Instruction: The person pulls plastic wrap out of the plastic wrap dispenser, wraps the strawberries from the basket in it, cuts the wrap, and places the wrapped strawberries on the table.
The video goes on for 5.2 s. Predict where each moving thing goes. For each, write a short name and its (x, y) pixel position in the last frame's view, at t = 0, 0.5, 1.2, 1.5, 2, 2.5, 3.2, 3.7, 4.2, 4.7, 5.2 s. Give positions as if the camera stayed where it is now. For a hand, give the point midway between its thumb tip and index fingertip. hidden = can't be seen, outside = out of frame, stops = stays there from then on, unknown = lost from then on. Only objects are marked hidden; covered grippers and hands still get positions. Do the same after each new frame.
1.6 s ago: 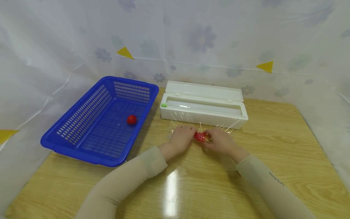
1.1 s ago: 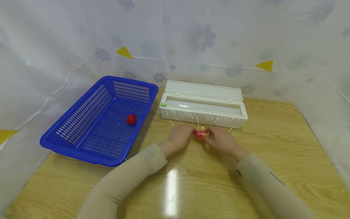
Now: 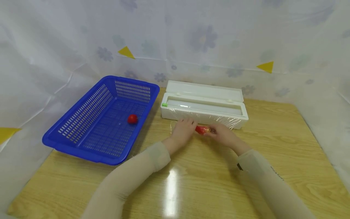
left hand: (195, 126) (194, 127) (195, 128) (195, 128) (195, 124) (194, 124) (195, 121) (182, 113) (170, 110) (174, 114) (168, 111)
right hand: (207, 134) (212, 131) (214, 127) stops

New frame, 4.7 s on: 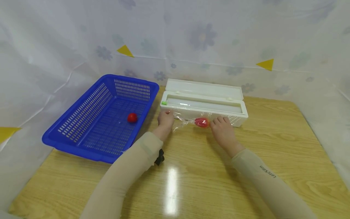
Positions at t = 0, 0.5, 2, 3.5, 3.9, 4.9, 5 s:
clear plastic wrap sheet: (201, 118) (202, 119) (182, 123) stops
green sliding cutter: (164, 103) (164, 103) (164, 103) (166, 104) (167, 104) (173, 105) (174, 105)
right hand: (215, 125) (215, 126) (204, 113) (170, 104) (171, 105) (176, 105) (177, 105)

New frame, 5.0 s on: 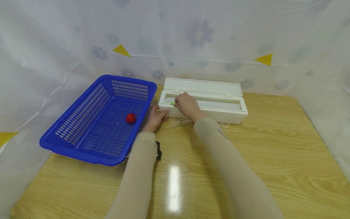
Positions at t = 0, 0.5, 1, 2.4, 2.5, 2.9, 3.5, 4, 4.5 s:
green sliding cutter: (173, 103) (177, 104) (181, 104) (202, 106) (204, 106) (211, 108) (221, 108) (225, 109) (238, 109)
right hand: (176, 104) (180, 105) (184, 105) (206, 107) (207, 107) (215, 108) (225, 109) (230, 110) (242, 112)

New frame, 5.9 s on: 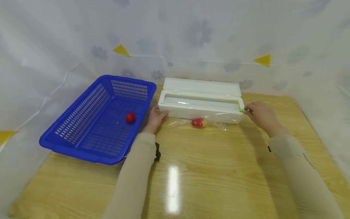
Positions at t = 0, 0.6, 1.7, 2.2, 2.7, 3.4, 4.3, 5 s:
red and yellow strawberry: (199, 123) (199, 123) (199, 123) (200, 124) (199, 124) (201, 129) (203, 114) (202, 112)
clear plastic wrap sheet: (199, 120) (198, 120) (196, 122) (199, 123) (199, 123) (200, 128) (202, 113) (202, 112)
left hand: (167, 110) (166, 110) (170, 119) (198, 125) (195, 123) (195, 125) (198, 108) (203, 106)
right hand: (247, 112) (224, 114) (218, 126) (205, 125) (206, 123) (205, 129) (204, 119) (204, 115)

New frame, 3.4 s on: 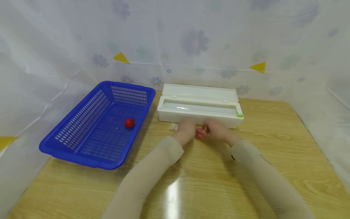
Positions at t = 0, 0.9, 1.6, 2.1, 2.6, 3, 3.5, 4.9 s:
red and yellow strawberry: (200, 133) (202, 119) (201, 116) (196, 109) (195, 109) (203, 106) (206, 108) (203, 114)
clear plastic wrap sheet: (199, 132) (200, 117) (201, 116) (197, 110) (196, 109) (204, 106) (206, 107) (203, 113)
left hand: (194, 129) (196, 113) (201, 111) (197, 104) (196, 104) (200, 105) (203, 109) (203, 114)
right hand: (204, 134) (203, 123) (202, 119) (203, 122) (205, 112) (212, 107) (212, 102) (205, 110)

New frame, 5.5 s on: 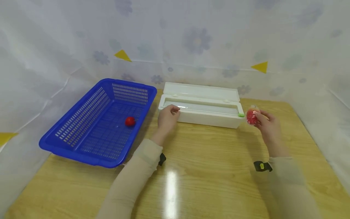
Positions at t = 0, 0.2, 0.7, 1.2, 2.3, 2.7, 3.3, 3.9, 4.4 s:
red and yellow strawberry: (253, 116) (262, 122) (258, 129) (266, 129) (266, 129) (266, 129) hidden hidden hidden
clear plastic wrap sheet: (253, 116) (262, 122) (258, 129) (266, 129) (266, 129) (266, 129) hidden hidden hidden
clear plastic wrap from roll: hidden hidden hidden hidden (199, 107) (200, 105) (200, 102) (201, 99) (202, 97)
left hand: (181, 111) (174, 107) (169, 103) (170, 103) (169, 95) (168, 95) (166, 95) (166, 93) (165, 90)
right hand: (257, 110) (267, 117) (266, 124) (268, 118) (232, 110) (235, 107) (237, 103) (239, 100) (240, 97)

